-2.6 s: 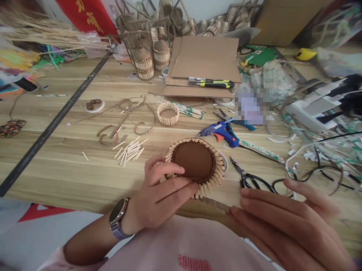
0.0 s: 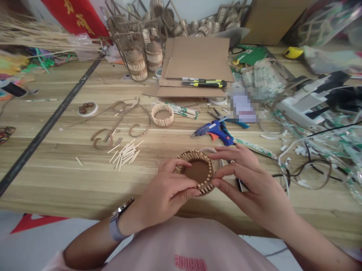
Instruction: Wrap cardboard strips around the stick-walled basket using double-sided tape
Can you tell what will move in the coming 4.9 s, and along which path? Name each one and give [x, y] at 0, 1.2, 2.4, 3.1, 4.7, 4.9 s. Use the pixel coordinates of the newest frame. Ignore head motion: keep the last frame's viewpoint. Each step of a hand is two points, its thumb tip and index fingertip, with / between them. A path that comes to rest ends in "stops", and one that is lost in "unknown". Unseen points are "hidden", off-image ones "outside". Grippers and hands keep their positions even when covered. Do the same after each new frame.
larger stick-walled basket: [195, 172] [193, 173] [191, 162] [199, 138] [166, 144] [166, 144]
left hand: [198, 190]/[199, 199] [198, 188]/[194, 195] [193, 181]/[195, 186] [168, 122]/[167, 124] unknown
right hand: [214, 177]/[215, 181] [203, 183]/[205, 190] [205, 179]/[199, 182] [209, 151]/[205, 156] [203, 131]/[199, 131] [188, 125]/[182, 119]

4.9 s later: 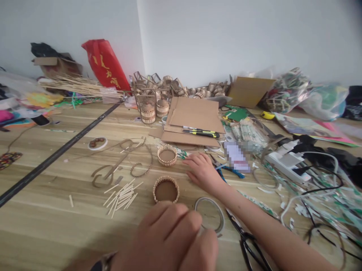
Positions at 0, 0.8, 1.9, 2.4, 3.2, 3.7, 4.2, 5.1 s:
larger stick-walled basket: [166, 190] [173, 183] stops
long brown cardboard strip: hidden hidden hidden [240, 110] [207, 247] [184, 207] [179, 186] [178, 173]
left hand: [195, 242]/[204, 240] [171, 196]/[175, 195] unknown
right hand: [187, 170]/[182, 164] [173, 160]/[172, 156] [229, 123]/[230, 119] [240, 107]/[240, 105] [197, 218]/[201, 222] [209, 208]/[215, 215] [215, 190]/[207, 185] [200, 190]/[194, 187]

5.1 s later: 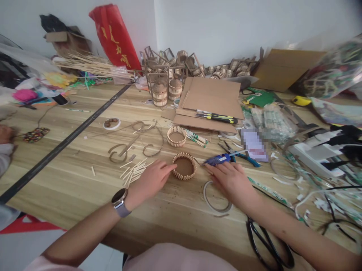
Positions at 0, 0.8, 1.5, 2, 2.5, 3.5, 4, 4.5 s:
long brown cardboard strip: [189, 156] [188, 156] [188, 156] [194, 158] [197, 160] [198, 157] [234, 238] [215, 248]
left hand: [167, 170]/[176, 165] [177, 175]/[178, 178] [181, 176]/[181, 178] [182, 178]/[182, 179] [183, 175]/[183, 175] [190, 179]/[188, 164] [204, 219]/[216, 202] [188, 241]/[185, 233]
right hand: [211, 174]/[205, 170] [191, 180]/[190, 182] [193, 177]/[189, 179] [202, 175]/[199, 176] [204, 177]/[202, 178] [204, 170]/[201, 172] outside [256, 261]/[263, 269]

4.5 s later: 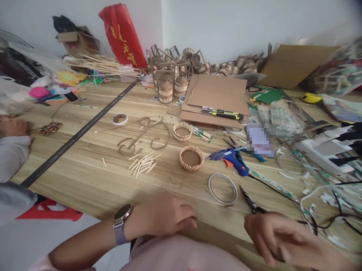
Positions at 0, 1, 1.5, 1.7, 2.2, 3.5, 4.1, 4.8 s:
roll of white double-sided tape: [222, 189] [230, 170] [208, 180] [205, 183] [215, 183] [275, 235] [221, 224] [204, 221]
long brown cardboard strip: [221, 232] [217, 207] [205, 201] [198, 199] [206, 200] [214, 200] [197, 202] [185, 199]
left hand: [194, 225]/[191, 219] [187, 198]/[188, 199] [187, 195]/[187, 196] [188, 192]/[187, 188] [191, 200]/[193, 202] [185, 203]/[189, 198] [180, 219]/[186, 209] [178, 222]/[186, 213]
right hand: [260, 242]/[266, 252] [239, 186]/[236, 185] [218, 194]/[216, 197] [210, 197]/[209, 201] [214, 193]/[209, 193] [238, 211]/[251, 220] [201, 207]/[209, 209] [191, 201]/[196, 208]

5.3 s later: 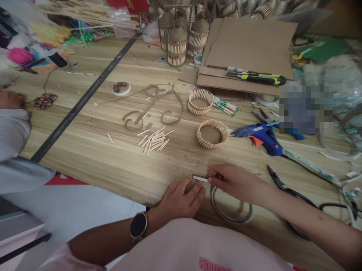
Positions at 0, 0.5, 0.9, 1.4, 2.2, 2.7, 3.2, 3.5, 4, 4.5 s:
roll of white double-sided tape: [231, 203] [232, 202] [232, 202] [233, 203] [232, 204] [235, 208] [235, 213] [242, 214] [247, 211] [286, 220]
long brown cardboard strip: [201, 175] [200, 175] [201, 175] [200, 176] [203, 176] [211, 181] [218, 182] [225, 185] [234, 189] [224, 184]
left hand: [194, 197]/[201, 190] [196, 197]/[200, 191] [196, 193]/[198, 191] [196, 195]/[197, 193] [198, 180]/[194, 180] [206, 186]/[205, 193] [215, 184]/[208, 189] [222, 189]/[216, 193] [228, 193]/[222, 196] [203, 184]/[196, 188]
right hand: [209, 179]/[213, 185] [209, 178]/[214, 185] [209, 177]/[213, 185] [210, 177]/[212, 184] [211, 178]/[212, 185] [218, 183]/[216, 192] [225, 185]/[221, 191] [234, 192]/[229, 199] [242, 199]/[233, 203] [252, 185]/[256, 196]

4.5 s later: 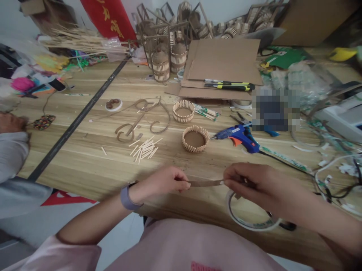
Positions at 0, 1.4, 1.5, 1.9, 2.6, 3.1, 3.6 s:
roll of white double-sided tape: [255, 209] [223, 205] [222, 205] [222, 203] [245, 203] [224, 204] [225, 203]
long brown cardboard strip: [206, 183] [203, 183] [202, 183] [201, 181] [202, 179] [197, 184] [195, 183]
left hand: [189, 185]/[184, 190] [199, 184]/[197, 192] [198, 184]/[197, 192] [194, 181]/[195, 187] [185, 182]/[192, 182] [184, 186]/[191, 187] [178, 188]/[188, 188]
right hand: [227, 181]/[232, 191] [205, 191]/[203, 189] [204, 191]/[202, 189] [202, 187]/[209, 190] [216, 180]/[224, 182] [206, 192]/[210, 191] [201, 190]/[209, 193]

